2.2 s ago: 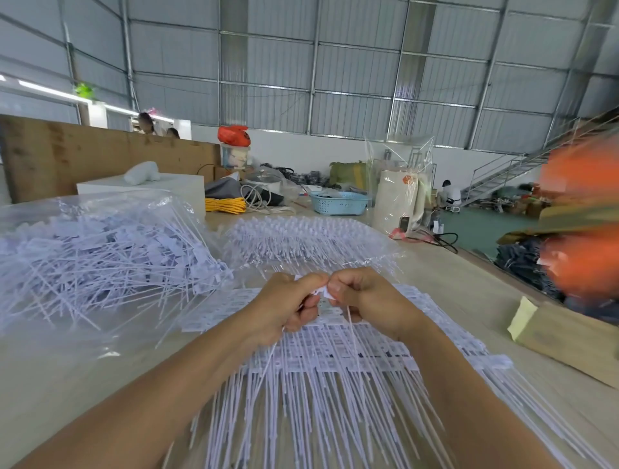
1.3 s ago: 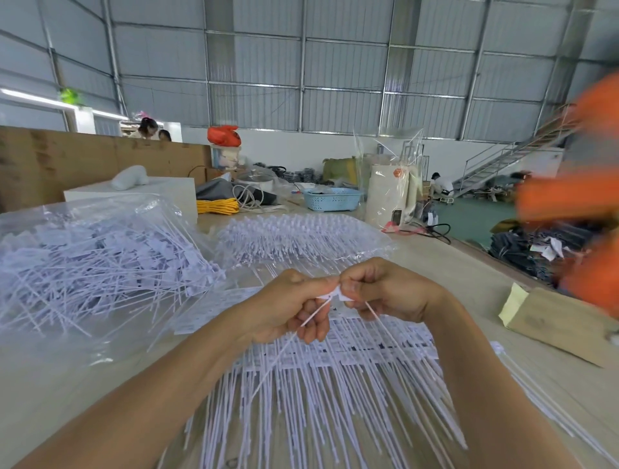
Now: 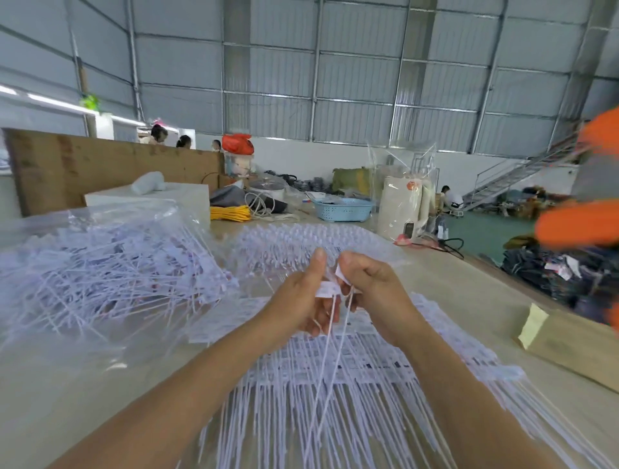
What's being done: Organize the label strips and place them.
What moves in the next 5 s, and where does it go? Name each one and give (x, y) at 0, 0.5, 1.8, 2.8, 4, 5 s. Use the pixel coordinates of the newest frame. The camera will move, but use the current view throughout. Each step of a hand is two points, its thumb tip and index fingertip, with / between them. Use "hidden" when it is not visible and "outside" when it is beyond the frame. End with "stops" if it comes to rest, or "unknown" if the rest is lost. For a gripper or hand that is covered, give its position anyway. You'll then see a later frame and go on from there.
white label tie strip: hidden hidden (322, 321) (326, 331) (319, 302) (385, 307)
left hand: (328, 248)/(347, 307) (327, 242)/(342, 292) (115, 266)/(127, 254) (290, 342)/(259, 330) (279, 295)/(262, 278) (292, 270)/(295, 305)
right hand: (337, 253)/(337, 285) (313, 273)/(308, 278) (333, 291)/(331, 291) (362, 314)/(373, 315) (333, 301)/(329, 298) (291, 293)/(299, 313)

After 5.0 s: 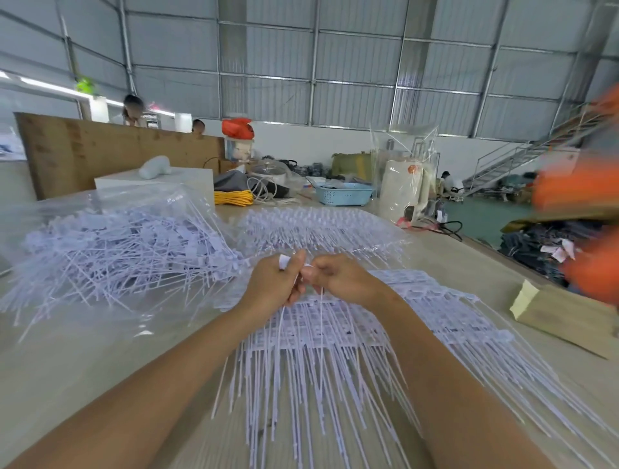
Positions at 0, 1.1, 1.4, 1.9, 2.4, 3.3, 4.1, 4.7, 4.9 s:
white label tie strip: (389, 278) (391, 281) (390, 295) (401, 285) (418, 287) (362, 276) (428, 289) (383, 280) (404, 276)
bunch of white label ties: (285, 263) (286, 273) (296, 285) (295, 273) (297, 284) (284, 274) (264, 272) (292, 273) (295, 267)
left hand: (302, 247)/(305, 279) (279, 226)/(316, 262) (312, 249)/(321, 278) (310, 249)/(317, 277) (318, 266)/(315, 276) (290, 238)/(298, 265) (293, 238)/(284, 253) (306, 242)/(314, 260) (311, 250)/(321, 260)
right hand: (301, 268)/(309, 286) (288, 252)/(288, 259) (294, 255)/(279, 251) (305, 265)/(310, 284) (316, 280)/(330, 290) (291, 250)/(281, 250) (324, 266)/(334, 277) (291, 250)/(283, 247) (308, 236)/(295, 250)

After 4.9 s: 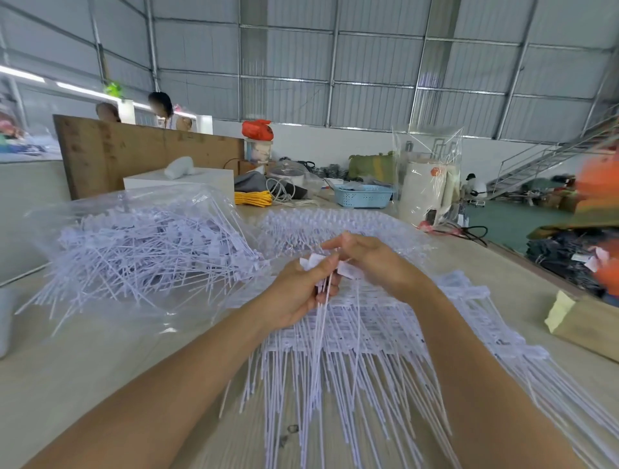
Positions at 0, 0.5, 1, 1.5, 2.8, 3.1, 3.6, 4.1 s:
white label tie strip: (435, 283) (442, 299) (464, 300) (434, 283) (352, 227) (336, 245) (355, 238) (335, 276)
bunch of white label ties: (319, 271) (320, 277) (237, 171) hidden hidden hidden hidden hidden
left hand: (336, 254)/(346, 264) (344, 260)/(337, 279) (223, 120)/(245, 143) (197, 240)/(203, 225) (345, 242)/(351, 231) (340, 251)/(348, 244) (352, 250)/(348, 217) (307, 256)/(296, 256)
right hand: (333, 239)/(320, 253) (341, 275)/(345, 290) (367, 265)/(388, 280) (356, 268)/(378, 285) (319, 267)/(306, 267) (386, 219)/(387, 199) (410, 224)/(412, 223) (376, 275)/(379, 278)

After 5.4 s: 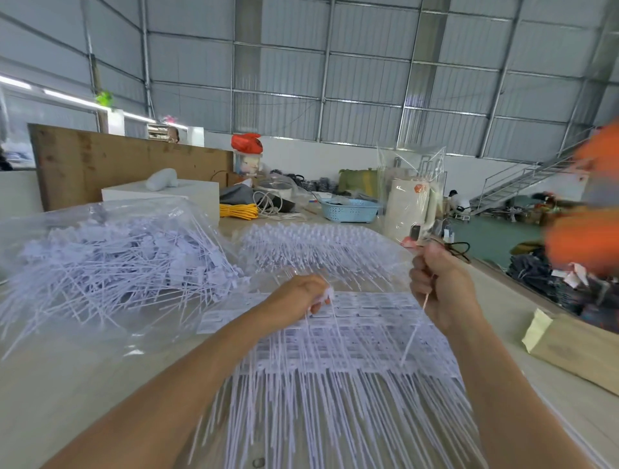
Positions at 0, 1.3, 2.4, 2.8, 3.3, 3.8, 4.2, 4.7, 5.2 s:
white label tie strip: (324, 298) (299, 308) (310, 300) (310, 299) (305, 303) (323, 309) (315, 301) stops
bunch of white label ties: (426, 280) (348, 282) (348, 288) (344, 294) (384, 272) (344, 301) (352, 292) (345, 309) (348, 306)
left hand: (322, 285)/(330, 302) (331, 273)/(325, 291) (327, 282)/(316, 306) (326, 280)/(312, 302) (326, 287)/(315, 300) (322, 304)/(320, 318) (331, 297)/(324, 303) (328, 303)/(316, 315) (330, 295)/(312, 313)
right hand: (423, 244)/(417, 250) (337, 281)/(334, 281) (339, 284)/(333, 281) (335, 295)/(338, 296) (374, 270)/(373, 275) (327, 296)/(329, 304) (337, 289)/(342, 296) (332, 312)/(333, 317) (335, 311)/(337, 311)

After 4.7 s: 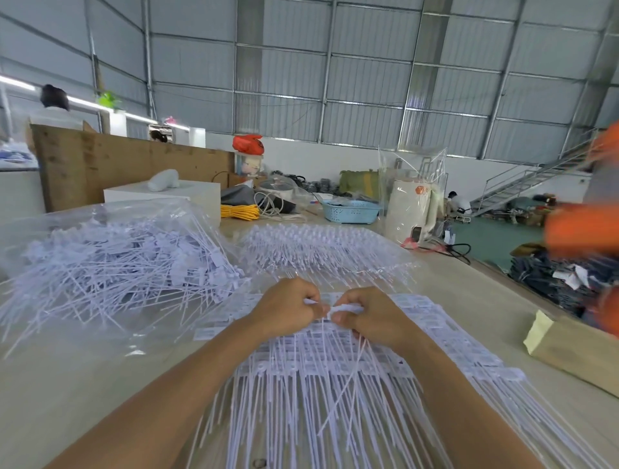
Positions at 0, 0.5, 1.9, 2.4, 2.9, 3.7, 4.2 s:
white label tie strip: (311, 303) (313, 302) hidden hidden hidden (338, 297) (330, 295)
bunch of white label ties: (346, 310) (349, 307) (176, 262) hidden hidden hidden hidden
right hand: (333, 313)/(334, 318) (336, 312)/(338, 312) (151, 246)/(159, 252) unknown

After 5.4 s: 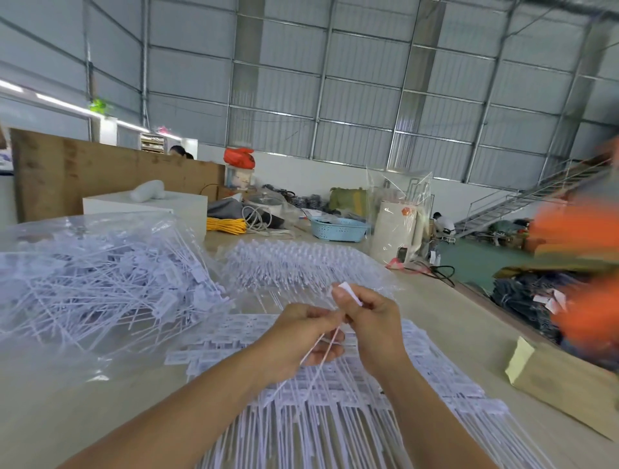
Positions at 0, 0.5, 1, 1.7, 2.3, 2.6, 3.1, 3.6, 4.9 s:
white label tie strip: (339, 305) (267, 259) hidden hidden hidden hidden hidden hidden hidden
white label tie strip: (339, 372) (339, 372) (339, 372) (333, 351) (329, 337) (338, 327) (396, 365) (404, 369) (414, 361)
left hand: (345, 310)/(346, 324) (239, 266)/(244, 278) (103, 270)/(112, 261) (297, 356)/(282, 344) (298, 342)/(288, 328) (279, 333)/(268, 327) (288, 310)/(283, 320) (294, 302)/(289, 317) (312, 287)/(306, 309)
right hand: (332, 292)/(330, 289) (351, 289)/(345, 288) (358, 310)/(351, 310) (340, 337)/(342, 340) (309, 350)/(326, 350) (349, 304)/(366, 322) (295, 314)/(299, 328) (287, 315)/(289, 329) (302, 309)/(297, 327)

